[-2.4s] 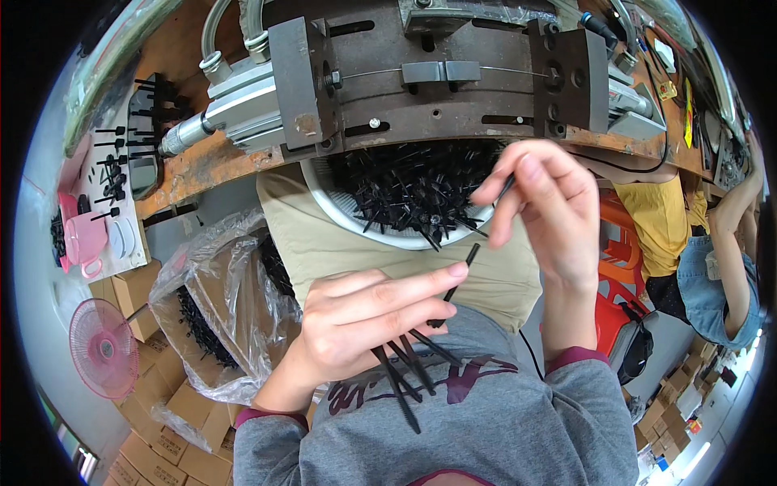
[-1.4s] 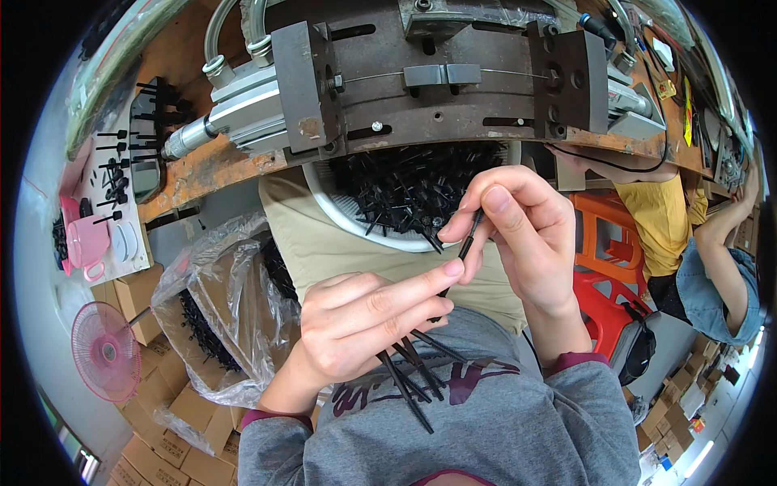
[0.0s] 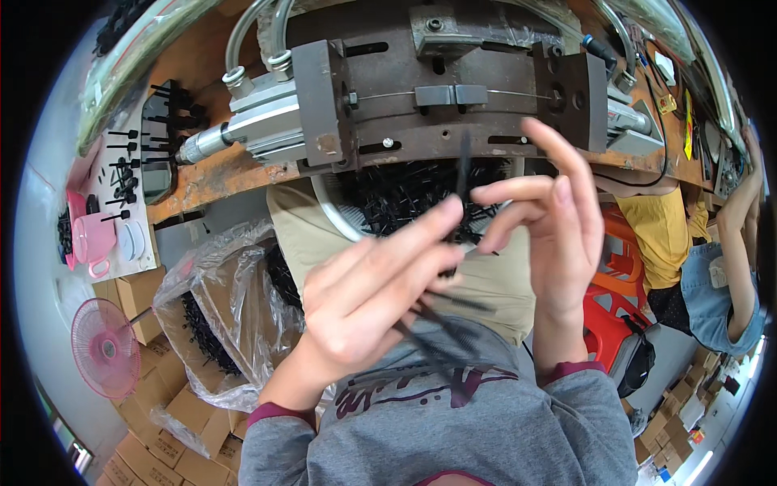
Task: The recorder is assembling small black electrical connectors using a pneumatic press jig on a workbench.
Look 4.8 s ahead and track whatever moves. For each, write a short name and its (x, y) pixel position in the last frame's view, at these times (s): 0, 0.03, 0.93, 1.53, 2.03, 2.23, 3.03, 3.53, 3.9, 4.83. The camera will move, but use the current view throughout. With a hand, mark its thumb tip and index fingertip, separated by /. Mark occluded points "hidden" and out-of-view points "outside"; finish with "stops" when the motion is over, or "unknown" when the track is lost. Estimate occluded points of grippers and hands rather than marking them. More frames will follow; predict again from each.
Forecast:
bunch of black plastic wands: (439, 334) (446, 314) (501, 194) (381, 205) (365, 212) (368, 214) (350, 233) (338, 231) (331, 227) (321, 228)
black plastic wand: (463, 182) (456, 162) (450, 84) hidden hidden hidden hidden hidden hidden hidden
black plastic wand: hidden hidden hidden (428, 165) (492, 152) (462, 112) (449, 111) hidden hidden hidden
black plastic wand: hidden hidden hidden hidden hidden hidden hidden (468, 139) (452, 87) hidden
left hand: (434, 286)/(441, 254) (430, 268)/(440, 232) (450, 176)/(451, 147) (425, 171)/(474, 216) (413, 201)/(441, 201) (404, 211)/(423, 222) (376, 211)/(439, 179) (373, 203)/(421, 213) (341, 199)/(397, 219) (368, 204)/(411, 190)
right hand: (535, 188)/(502, 150) (549, 184)/(525, 141) (576, 209)/(563, 184) (453, 268)/(453, 237) (483, 217)/(489, 186) (469, 191)/(468, 165) (448, 252)/(450, 213) (472, 203)/(478, 174) (465, 179)/(467, 155) (471, 213)/(479, 180)

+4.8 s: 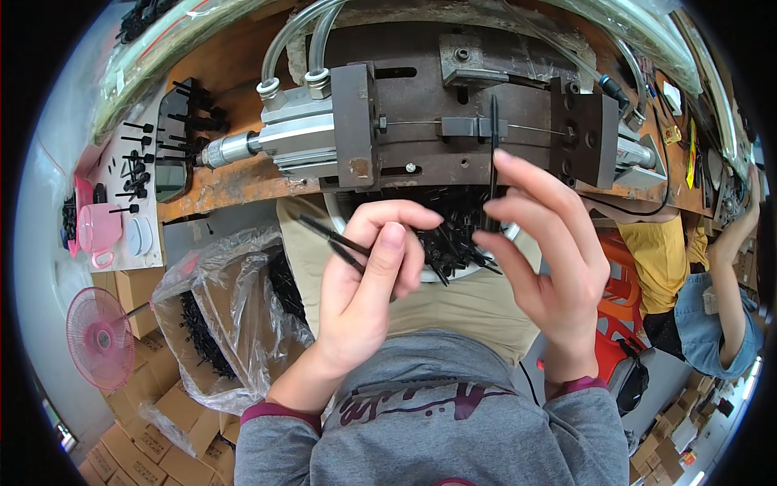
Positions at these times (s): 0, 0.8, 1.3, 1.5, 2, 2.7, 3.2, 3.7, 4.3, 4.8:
bunch of black plastic wands: (344, 245) (372, 242) hidden hidden hidden hidden hidden hidden hidden hidden
black plastic wand: (493, 168) (474, 142) hidden hidden hidden hidden hidden hidden hidden hidden
black plastic wand: hidden hidden (470, 188) (475, 137) (472, 113) (532, 193) (518, 200) (504, 208) (574, 217) (557, 227)
black plastic wand: hidden hidden (388, 222) (405, 224) (446, 218) (460, 232) (480, 272) (479, 194) (474, 130) (472, 112)
left hand: (391, 227)/(430, 215) (281, 208)/(431, 216) (408, 232)/(437, 196) (444, 282)/(429, 187) (425, 295)/(421, 232) (434, 313)/(447, 285) (445, 349)/(442, 323) (441, 305)/(455, 280) (466, 223)/(473, 195) (468, 208)/(473, 179)
right hand: (484, 239)/(495, 210) (450, 265)/(464, 230) (474, 264)/(481, 238) (482, 223)/(485, 197) (480, 208)/(485, 184) (498, 251)/(512, 226) (501, 234)/(474, 225) (482, 224)/(501, 225) (549, 281)/(560, 226) (509, 287)/(547, 259)

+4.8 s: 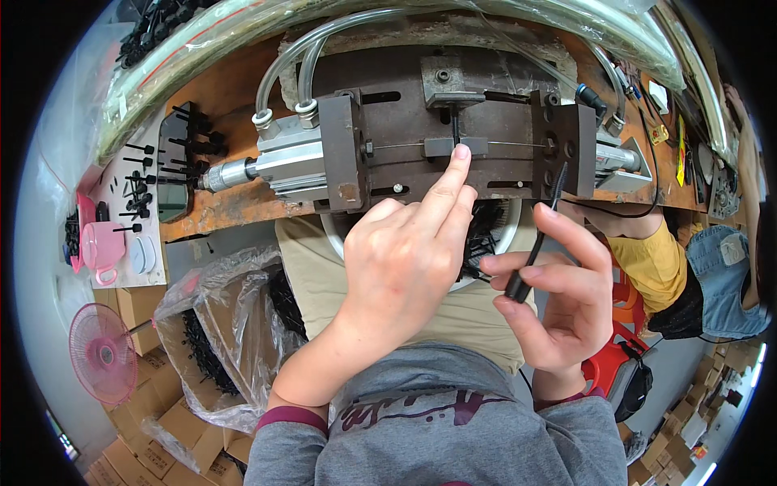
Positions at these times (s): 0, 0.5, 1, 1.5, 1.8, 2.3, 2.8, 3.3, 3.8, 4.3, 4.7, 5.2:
black plastic wand: (539, 237) (493, 253) (361, 210) hidden hidden hidden hidden hidden hidden hidden hidden hidden
black plastic wand: (455, 131) (458, 162) hidden hidden hidden hidden hidden hidden hidden hidden hidden hidden
left hand: (456, 222)/(459, 195) (477, 265)/(481, 238) (358, 247)/(345, 235) unknown
right hand: (496, 297)/(529, 268) (477, 315)/(486, 297) (485, 306)/(499, 274) (486, 292)/(489, 269) (481, 287)/(485, 267) (469, 296)/(488, 262) (578, 181)/(625, 133) (619, 42)/(629, 12) (647, 108)/(663, 71) (630, 57)/(641, 24) outside outside

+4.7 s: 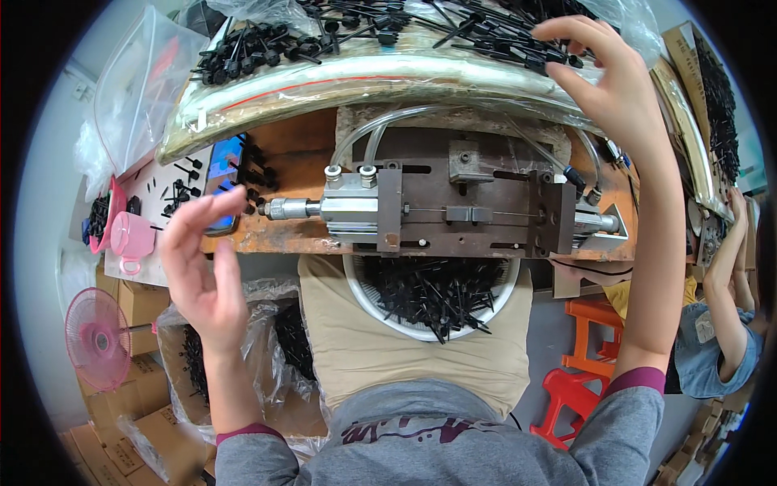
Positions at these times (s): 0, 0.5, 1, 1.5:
left hand: (221, 242)/(204, 197) (342, 303)/(337, 265) (368, 315)/(374, 283) (376, 320)/(380, 287)
right hand: (555, 64)/(545, 38) (518, 55)/(520, 32) (526, 55)/(532, 40) (528, 27)/(540, 21)

